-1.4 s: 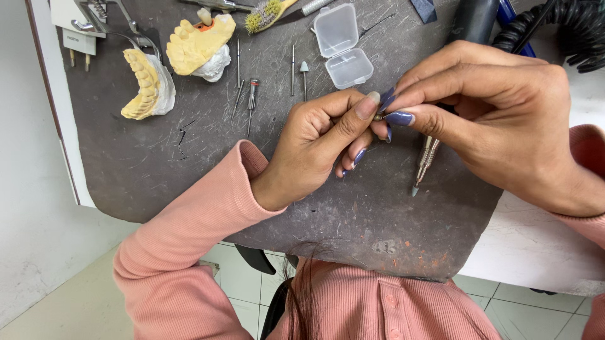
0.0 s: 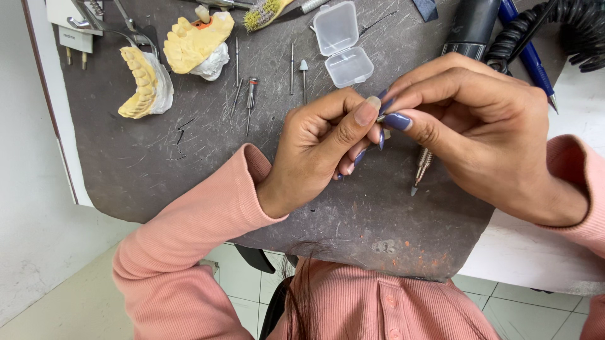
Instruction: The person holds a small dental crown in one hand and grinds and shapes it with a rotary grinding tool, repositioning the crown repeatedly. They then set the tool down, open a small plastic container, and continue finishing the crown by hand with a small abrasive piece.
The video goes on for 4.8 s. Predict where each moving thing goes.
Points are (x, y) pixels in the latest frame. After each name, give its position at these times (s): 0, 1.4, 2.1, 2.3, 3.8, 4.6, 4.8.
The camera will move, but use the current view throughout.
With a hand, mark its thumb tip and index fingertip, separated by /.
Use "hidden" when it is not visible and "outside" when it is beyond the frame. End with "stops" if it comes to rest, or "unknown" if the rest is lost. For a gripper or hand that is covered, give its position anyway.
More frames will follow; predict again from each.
small metal abutment: (381, 118) (384, 137) (383, 139) (383, 139) (384, 137) (386, 146) (387, 148)
left hand: (360, 113)/(366, 148) (383, 165)/(375, 141) (366, 161)/(375, 150) (365, 160)/(370, 150) (361, 148)/(321, 136) (360, 126)/(336, 108) (366, 131)/(339, 108)
right hand: (405, 119)/(399, 103) (402, 138)/(380, 137) (401, 144)/(383, 137) (401, 142)/(385, 132) (439, 143)/(400, 115) (393, 135)/(391, 98) (393, 140)/(394, 104)

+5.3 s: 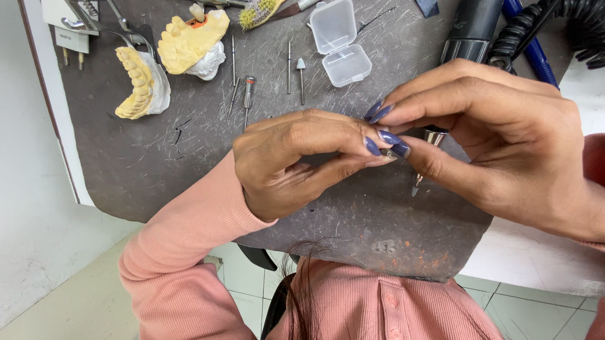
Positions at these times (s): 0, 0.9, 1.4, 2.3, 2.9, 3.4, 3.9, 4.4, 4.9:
small metal abutment: (389, 154) hidden hidden (372, 98) (368, 110) hidden hidden hidden hidden
small red-capped screwdriver: (248, 100) (248, 100) (248, 100) (248, 100) (248, 100) (248, 100) (257, 115) (265, 128) (431, 73)
clear hinged plastic container: (340, 45) (340, 45) (351, 26) stops
black rotary grinding handpiece: (463, 50) (463, 50) (462, 88) (463, 56) stops
left hand: (377, 158)/(365, 137) (362, 126)/(384, 101) (350, 119)/(378, 91) (356, 107)/(359, 92) (353, 107)/(367, 96) (392, 163)/(408, 146) (395, 193)/(421, 182) (398, 181)/(423, 168) (377, 123)/(371, 91)
right hand: (404, 148)/(391, 114) (423, 109)/(376, 90) (444, 129)/(440, 56) (435, 83)/(422, 67) (421, 91)/(414, 80) (375, 124)/(347, 103) (287, 114)/(270, 97) (309, 112)/(293, 100) (452, 78)/(477, 60)

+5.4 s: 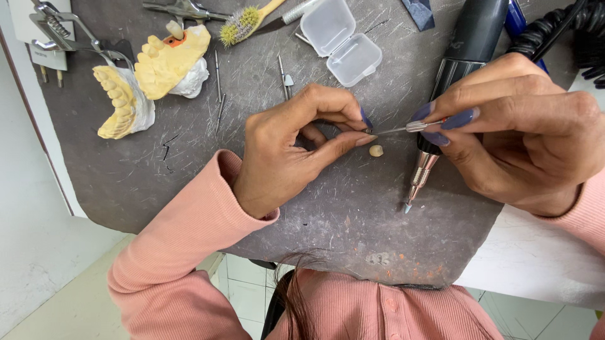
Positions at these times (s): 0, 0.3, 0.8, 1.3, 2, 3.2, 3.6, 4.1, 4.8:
small metal abutment: (369, 132) (367, 132) (368, 120) hidden hidden (363, 114) (359, 118) (379, 154) hidden
tiny metal screw: hidden hidden hidden (354, 135) hidden hidden (369, 113) hidden hidden
small red-capped screwdriver: (412, 127) (408, 127) (434, 105) (396, 69) (395, 77) stops
left hand: (363, 135)/(352, 114) (364, 136)/(353, 114) (362, 125)/(365, 101) (335, 108)/(334, 97) (328, 102)/(324, 96) (339, 125)/(349, 105) (336, 126)/(348, 108) (356, 154)/(349, 130) (360, 156)/(348, 134)
right hand: (432, 129)/(456, 115) (428, 131)/(441, 126) (435, 102)/(451, 86) (394, 96)/(404, 83) (361, 130)/(372, 103) (406, 102)/(403, 81) (401, 117)/(400, 103) (420, 149)/(432, 133) (413, 169)/(435, 151)

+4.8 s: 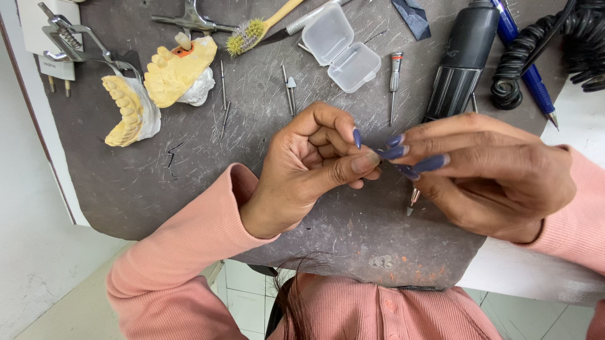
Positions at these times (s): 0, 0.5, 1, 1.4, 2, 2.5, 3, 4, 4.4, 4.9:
small metal abutment: hidden hidden hidden hidden hidden hidden (351, 122) (368, 169) (368, 163) (368, 156)
tiny metal screw: hidden hidden hidden (347, 118) (347, 118) (343, 116) (360, 132) (369, 162) (367, 154) hidden
black rotary grinding handpiece: (453, 87) (451, 74) (470, 26) stops
left hand: (361, 161)/(349, 139) (355, 155)/(344, 136) (355, 152)/(345, 136) (344, 133)/(332, 120) (309, 110)/(296, 104) (310, 108)/(299, 98) (333, 126)/(332, 105) (352, 163)/(341, 147) (351, 157)/(341, 143) (350, 155)/(338, 139)
right hand: (413, 172)/(434, 154) (424, 148)/(417, 138) (417, 140)/(407, 126) (407, 124)/(399, 107) (357, 127)/(369, 110) (351, 122)/(359, 106) (389, 144)/(389, 120) (396, 166)/(375, 149) (392, 165)/(372, 144) (397, 148)/(368, 143)

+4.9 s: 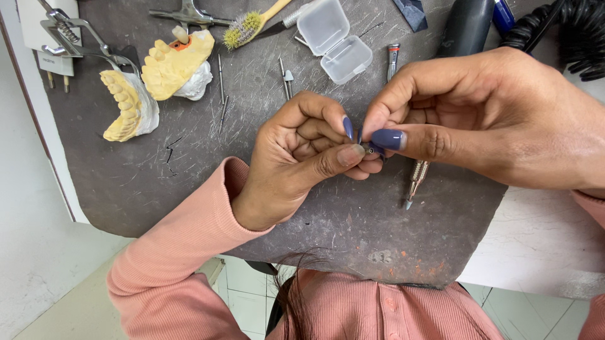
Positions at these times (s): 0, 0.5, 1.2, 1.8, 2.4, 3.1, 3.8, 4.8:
small ivory dental crown: (376, 148) (376, 148) (376, 148) (376, 148) (376, 148) (379, 129) (381, 111) (375, 120)
small metal abutment: (368, 151) (363, 130) (365, 134) (368, 129) (363, 131) (351, 112) (364, 125) (363, 121)
left hand: (349, 150)/(337, 134) (340, 134)/(338, 111) (342, 138)/(337, 114) (344, 141)/(337, 111) (340, 135)/(335, 105) (326, 120)/(322, 96) (342, 134)/(332, 105) (343, 134)/(327, 122)
right hand: (396, 141)/(367, 138) (387, 126)/(375, 113) (390, 128)/(370, 117) (391, 131)/(377, 115) (398, 139)/(364, 115) (383, 159)/(371, 133) (410, 106)/(391, 94) (393, 130)/(389, 87)

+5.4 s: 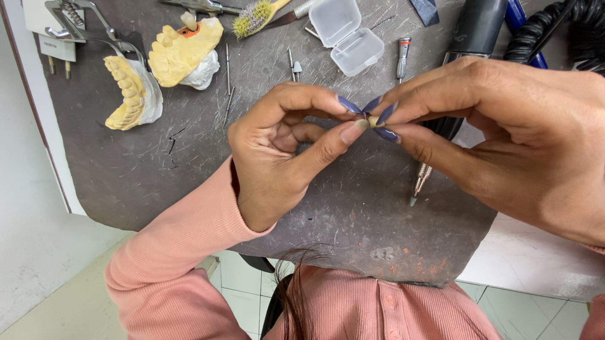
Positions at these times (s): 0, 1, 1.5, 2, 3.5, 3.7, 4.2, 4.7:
small ivory dental crown: (375, 121) (375, 108) (373, 112) (375, 121) (382, 117) (379, 129) (384, 115) (378, 124)
small metal abutment: (366, 117) (365, 103) hidden hidden (373, 120) (369, 130) (375, 114) (374, 130)
left hand: (346, 130)/(335, 111) (344, 121)/(332, 90) (349, 127)/(324, 80) (354, 129)/(336, 99) (362, 144)/(355, 115) (358, 146)/(355, 130) (329, 121)/(330, 108) (338, 103)/(337, 88)
right hand: (406, 133)/(396, 104) (400, 117)/(399, 93) (400, 115)/(402, 93) (400, 115)/(400, 93) (415, 106)/(408, 88) (403, 120)/(399, 98) (414, 107)/(413, 81) (409, 122)/(405, 96)

